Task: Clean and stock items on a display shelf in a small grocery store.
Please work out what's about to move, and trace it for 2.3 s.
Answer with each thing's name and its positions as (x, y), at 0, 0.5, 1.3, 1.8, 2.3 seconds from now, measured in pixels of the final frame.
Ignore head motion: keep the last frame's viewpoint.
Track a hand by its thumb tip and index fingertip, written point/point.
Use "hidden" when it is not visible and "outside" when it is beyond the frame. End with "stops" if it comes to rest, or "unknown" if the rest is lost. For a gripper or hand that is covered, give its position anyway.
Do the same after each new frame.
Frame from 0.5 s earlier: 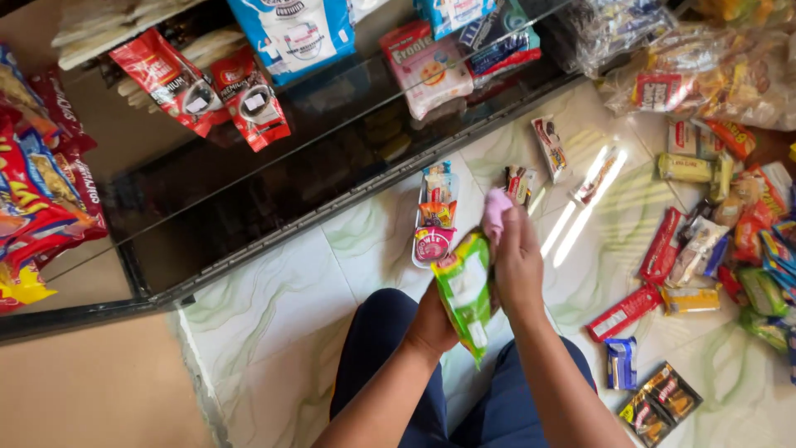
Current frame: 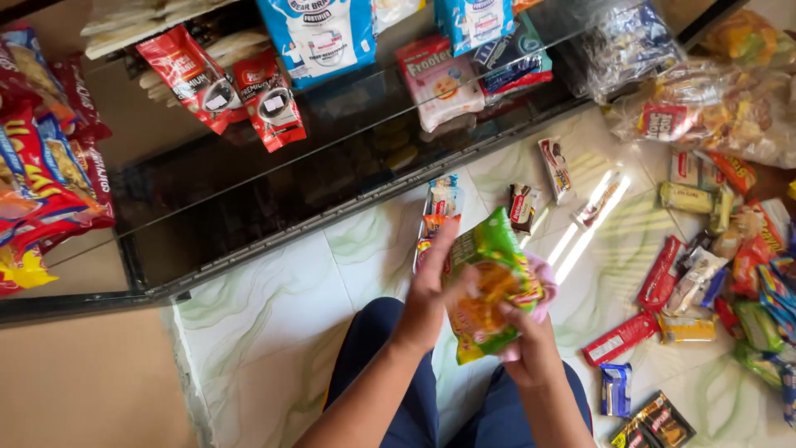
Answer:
green and yellow noodle packet: (490, 286) (457, 261) (451, 294) (392, 284) (247, 277)
pink cleaning cloth: (537, 289) (546, 291) (488, 241) (505, 317) (333, 316)
left hand: (487, 287)/(463, 223) (459, 280)/(455, 251) (466, 322)/(466, 281) (383, 288)/(381, 257) (226, 344)/(204, 266)
right hand: (500, 306)/(501, 270) (535, 278)/(531, 274) (491, 256)/(503, 242) (513, 317)/(515, 301) (318, 299)/(331, 262)

